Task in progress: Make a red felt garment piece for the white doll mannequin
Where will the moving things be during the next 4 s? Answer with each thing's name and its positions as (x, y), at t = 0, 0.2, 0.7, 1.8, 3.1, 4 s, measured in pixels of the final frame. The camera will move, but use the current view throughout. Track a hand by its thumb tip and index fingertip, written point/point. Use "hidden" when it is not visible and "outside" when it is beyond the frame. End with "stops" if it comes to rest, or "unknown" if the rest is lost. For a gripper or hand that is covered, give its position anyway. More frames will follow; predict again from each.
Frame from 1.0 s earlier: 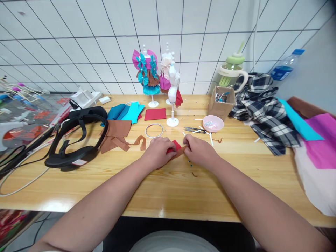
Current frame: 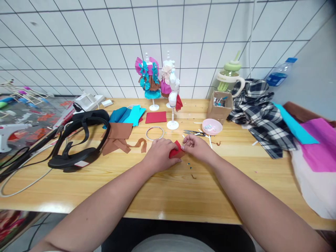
black thread snips: (196, 133) (196, 133) hidden (192, 137) (206, 130) (189, 141)
left hand: (181, 162)/(178, 151) (180, 158)/(179, 150) (177, 148)/(180, 149) (177, 145)/(177, 148) (176, 142)/(174, 146) (176, 142)/(174, 145)
right hand: (181, 147)/(184, 144) (180, 143)/(185, 142) (186, 137)/(183, 135) (196, 139)/(193, 135) (208, 121)/(200, 120) (185, 140)/(183, 136)

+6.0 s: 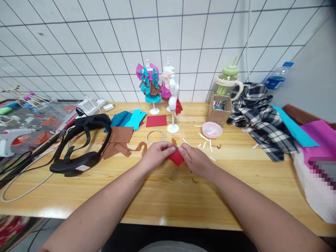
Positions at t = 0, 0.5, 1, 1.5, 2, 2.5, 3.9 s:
left hand: (178, 149)/(175, 153) (178, 149)/(176, 153) (177, 150)/(176, 153) (177, 149)/(175, 153) (178, 150)/(175, 154) (177, 149)/(175, 153) (178, 150)/(176, 144)

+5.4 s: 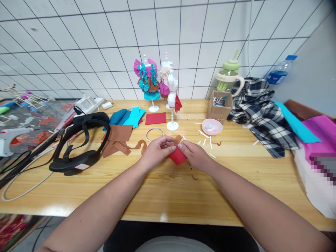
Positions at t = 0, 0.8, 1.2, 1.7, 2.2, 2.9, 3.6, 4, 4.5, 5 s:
red felt piece with brown strip: (177, 155) (174, 153) (153, 140) (155, 147) (157, 140) (163, 148) (163, 133) (172, 144) (171, 144) (171, 148)
black thread snips: (178, 145) (180, 144) (190, 145) (194, 154) (187, 136) (195, 129) (191, 131) (190, 133) (194, 131) (194, 131)
left hand: (177, 148)/(176, 142) (175, 144)/(174, 137) (155, 131)/(155, 123) (163, 137)/(164, 132) (165, 136)/(165, 134) (169, 140)/(169, 137) (160, 133)/(159, 128) (175, 166)/(181, 156) (168, 154)/(171, 152) (164, 153)/(168, 150)
right hand: (178, 145)/(183, 153) (180, 141)/(183, 152) (184, 139)/(183, 143) (185, 157)/(183, 165) (183, 136)/(176, 143) (190, 131)/(188, 137) (193, 139)/(190, 130) (194, 139)/(189, 133) (186, 153)/(180, 155) (182, 162)/(176, 163)

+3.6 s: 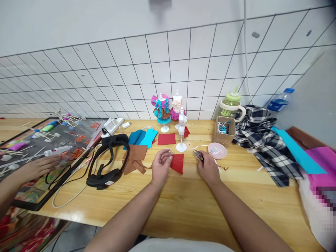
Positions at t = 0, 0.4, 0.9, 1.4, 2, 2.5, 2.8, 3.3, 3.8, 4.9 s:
red felt piece with brown strip: (177, 163) (183, 169) (182, 167) (182, 171) (183, 187) stops
thin white tape roll: (165, 156) (165, 156) (165, 156) (165, 156) (165, 156) (165, 156) (165, 156) (175, 153) (182, 163) (181, 166)
left hand: (172, 157)/(171, 151) (185, 187)/(190, 178) (179, 174)/(181, 172) (175, 172)/(179, 169) (176, 171)/(176, 166) (177, 171)/(179, 170) (178, 169)/(179, 170) (172, 162)/(173, 162) (181, 175)/(187, 171) (183, 177)/(189, 176)
right hand: (200, 160)/(198, 152) (201, 161)/(197, 154) (194, 174)/(189, 175) (191, 182)/(186, 183) (186, 178)/(184, 179) (188, 170)/(185, 168) (188, 171)/(186, 169) (188, 167)/(187, 156) (190, 169)/(187, 155) (188, 176)/(186, 166)

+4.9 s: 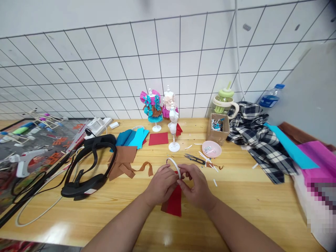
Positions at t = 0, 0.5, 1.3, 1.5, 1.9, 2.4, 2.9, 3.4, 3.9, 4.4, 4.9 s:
thin white tape roll: (173, 169) (174, 168) (173, 164) (171, 163) (165, 160) (144, 151) (145, 156) stops
short white tape strip: hidden hidden hidden hidden (171, 171) (179, 175) (175, 172) (177, 172) (177, 176) (176, 172) (177, 172)
left hand: (176, 182)/(183, 180) (176, 181)/(181, 181) (174, 175)/(177, 175) (172, 172)/(174, 174) (163, 165)/(166, 170) (149, 155)/(151, 158) (161, 164)/(169, 170) (169, 171)/(168, 176) (174, 178)/(176, 183) (175, 175)/(180, 175) (175, 178)/(178, 178)
right hand: (181, 180)/(178, 169) (184, 175)/(182, 168) (188, 165)/(187, 167) (190, 163)/(190, 167) (181, 175)/(179, 179) (185, 174)/(185, 178) (183, 170)/(183, 175) (184, 168)/(184, 172) (182, 170)/(183, 170) (179, 175)/(175, 173) (179, 173)/(178, 176)

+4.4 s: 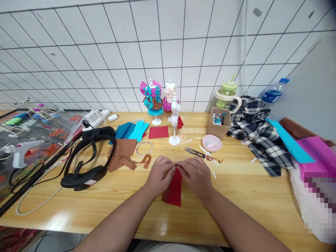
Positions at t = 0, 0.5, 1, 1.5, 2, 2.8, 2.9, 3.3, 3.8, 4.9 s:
left hand: (175, 167)/(180, 167) (176, 170)/(178, 170) (173, 167)/(174, 170) (172, 167)/(174, 170) (171, 165)/(175, 168) (174, 166)/(179, 168) (174, 166)/(179, 169) (174, 167)/(178, 169) (173, 167)/(176, 170) (174, 167)/(176, 171)

